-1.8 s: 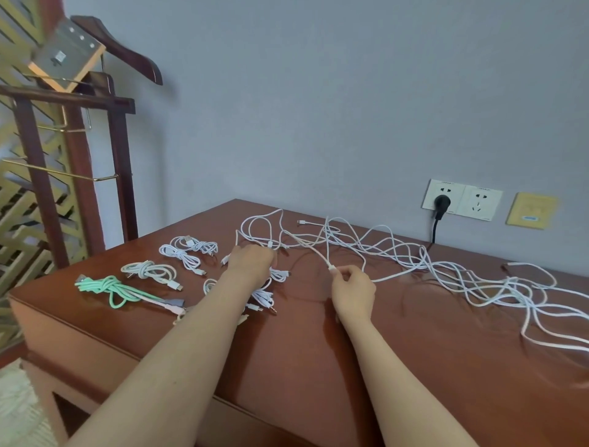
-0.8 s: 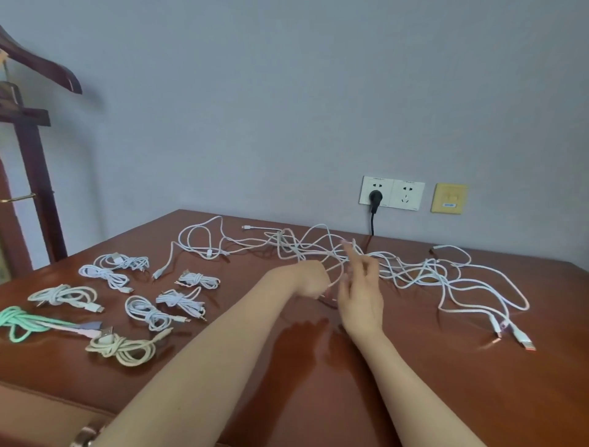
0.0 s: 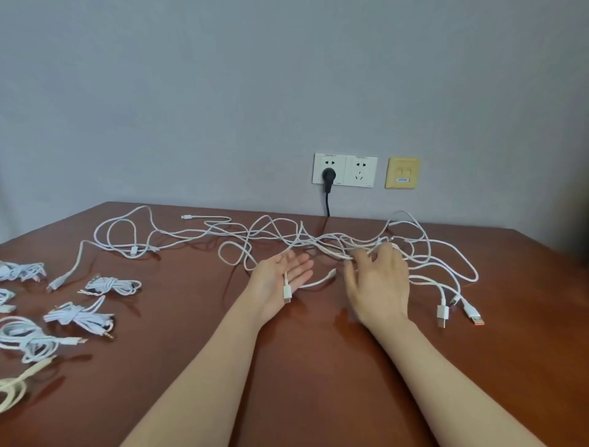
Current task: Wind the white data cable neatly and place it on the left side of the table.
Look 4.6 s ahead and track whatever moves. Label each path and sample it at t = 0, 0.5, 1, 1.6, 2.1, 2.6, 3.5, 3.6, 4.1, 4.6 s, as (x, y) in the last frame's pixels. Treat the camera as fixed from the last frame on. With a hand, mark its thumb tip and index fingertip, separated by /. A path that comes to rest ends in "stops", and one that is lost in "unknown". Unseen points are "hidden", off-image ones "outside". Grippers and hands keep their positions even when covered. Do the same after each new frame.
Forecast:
thick white USB data cable: (318, 247) (322, 266) (306, 266) (325, 289) (339, 279) (312, 248) (317, 265) (317, 268) (303, 267) (287, 271)
left hand: (292, 261)/(295, 258) (318, 277)/(337, 261) (286, 243)/(297, 247) (332, 245)/(330, 285) (344, 276)/(346, 290) (307, 248)/(313, 261) (320, 250)/(333, 267) (319, 250)/(339, 263) (297, 237)/(309, 250) (280, 232)/(291, 246)
right hand: (354, 261)/(360, 266) (328, 266)/(329, 253) (315, 269)/(313, 266) (324, 283)/(348, 277) (352, 254)/(352, 266) (356, 245)/(359, 256) (324, 285)/(336, 294) (324, 290)/(333, 298) (311, 275)/(307, 269) (322, 269)/(321, 274)

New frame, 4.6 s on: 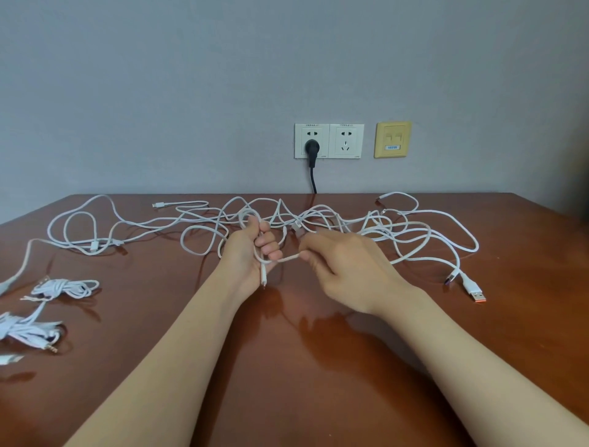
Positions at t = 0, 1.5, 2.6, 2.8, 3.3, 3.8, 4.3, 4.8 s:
thick white USB data cable: (262, 255) (324, 277) (296, 231) (297, 231) (284, 236) (273, 260) (269, 260) (305, 260)
left hand: (255, 213)/(266, 227) (344, 239)/(336, 281) (303, 228)/(309, 247) (307, 226)/(306, 251) (287, 225)/(298, 244) (262, 215)/(278, 230) (257, 207)/(273, 227) (302, 210)/(323, 260)
right hand: (300, 251)/(302, 256) (336, 258)/(324, 254) (309, 252)/(308, 248) (307, 252)/(306, 248) (309, 259)/(308, 264) (286, 273)/(296, 285) (312, 266)/(316, 277) (304, 260)/(326, 246)

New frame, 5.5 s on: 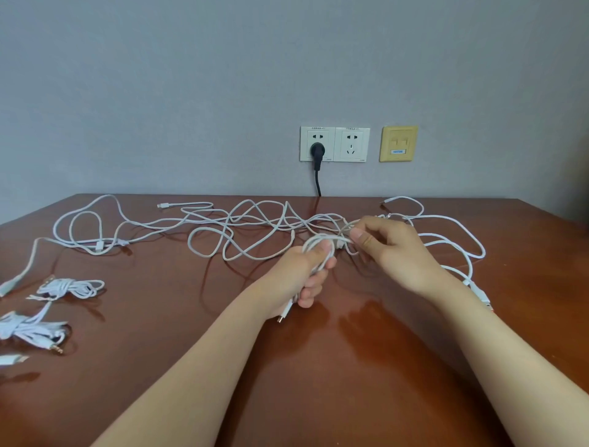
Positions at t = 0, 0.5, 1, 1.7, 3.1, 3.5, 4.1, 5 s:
thick white USB data cable: (318, 253) (294, 243) (302, 238) (266, 256) (354, 289) (332, 282) (338, 289) (359, 287)
left hand: (330, 236)/(330, 267) (297, 216)/(321, 235) (313, 230)/(314, 253) (258, 210)/(268, 227) (384, 313)/(356, 314) (366, 300)/(354, 306) (367, 273)/(376, 298) (358, 287)/(357, 293)
right hand: (349, 230)/(354, 248) (328, 239)/(334, 249) (310, 263)/(310, 264) (313, 266)/(337, 272) (338, 252)/(345, 263) (316, 248)/(342, 272) (338, 228)/(372, 259) (343, 238)/(377, 265)

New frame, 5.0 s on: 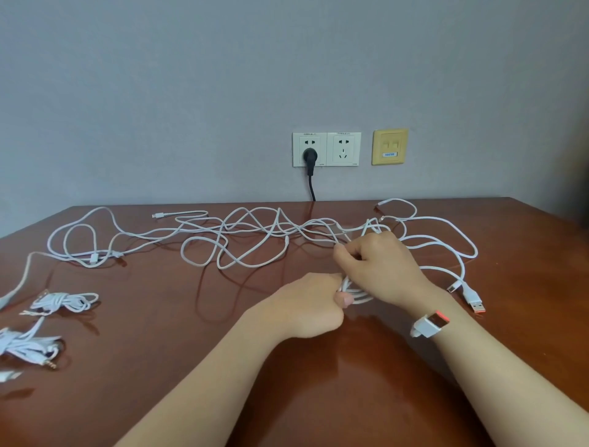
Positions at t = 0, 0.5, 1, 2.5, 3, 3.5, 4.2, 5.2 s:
thick white USB data cable: (352, 291) (392, 305) (326, 241) (338, 278) (346, 284) (342, 267) (343, 263) (314, 255)
left hand: (351, 291)/(350, 297) (383, 311)/(381, 327) (318, 244)/(328, 261) (334, 280)/(333, 291) (354, 294)/(347, 297) (339, 272)/(333, 284) (342, 273)/(346, 273) (322, 261)/(324, 253)
right hand: (334, 243)/(368, 268) (324, 241)/(363, 262) (333, 249)/(326, 263) (330, 294)/(339, 303) (341, 288)/(350, 302) (338, 241)/(339, 254) (338, 253)/(327, 256) (319, 266)/(303, 274)

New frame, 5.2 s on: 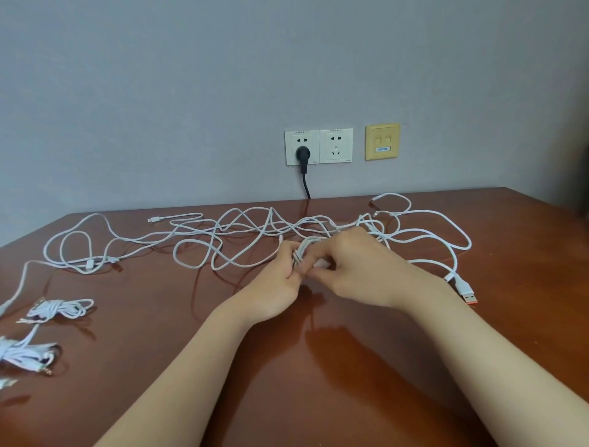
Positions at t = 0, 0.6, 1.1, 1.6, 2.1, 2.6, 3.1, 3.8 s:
thick white USB data cable: (306, 253) (315, 269) (319, 252) (306, 235) (315, 234) (314, 241) (318, 234) (319, 244)
left hand: (313, 258)/(316, 251) (318, 274)/(322, 267) (327, 253)/(330, 249) (306, 237)/(306, 238) (314, 244)/(318, 240) (328, 245)/(323, 241) stops
right hand: (309, 263)/(293, 272) (314, 251)/(317, 241) (317, 233)/(325, 215) (309, 232)/(313, 230) (308, 245)/(317, 247) (315, 219)/(350, 221) (313, 225)/(327, 220) (321, 234)/(329, 219)

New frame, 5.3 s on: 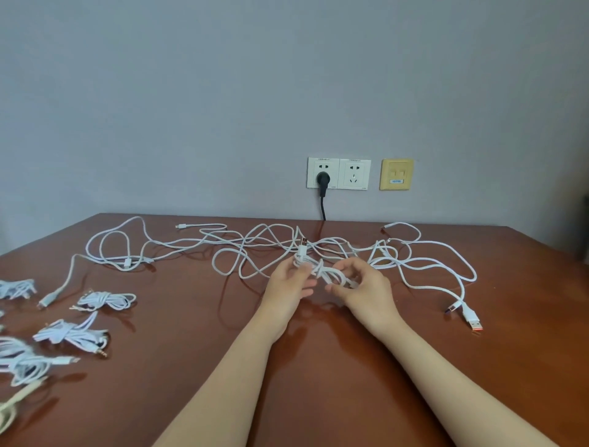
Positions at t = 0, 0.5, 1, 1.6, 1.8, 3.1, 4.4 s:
thick white USB data cable: (320, 269) (281, 284) (199, 346) (117, 411) (115, 414) (85, 413) (85, 413)
thin white data cable: (245, 249) (245, 249) (245, 249) (245, 249) (245, 249) (255, 257) (373, 253)
left hand: (310, 261)/(314, 259) (264, 276)/(265, 263) (164, 339)/(168, 308) (59, 410)/(99, 355) (58, 413)/(99, 364) (239, 285)/(254, 277) (372, 290)/(368, 281)
right hand: (325, 285)/(332, 271) (296, 296)/(290, 291) (218, 354)/(204, 356) (103, 444)/(96, 426) outside/(97, 421) (319, 300)/(307, 295) (362, 267)/(362, 255)

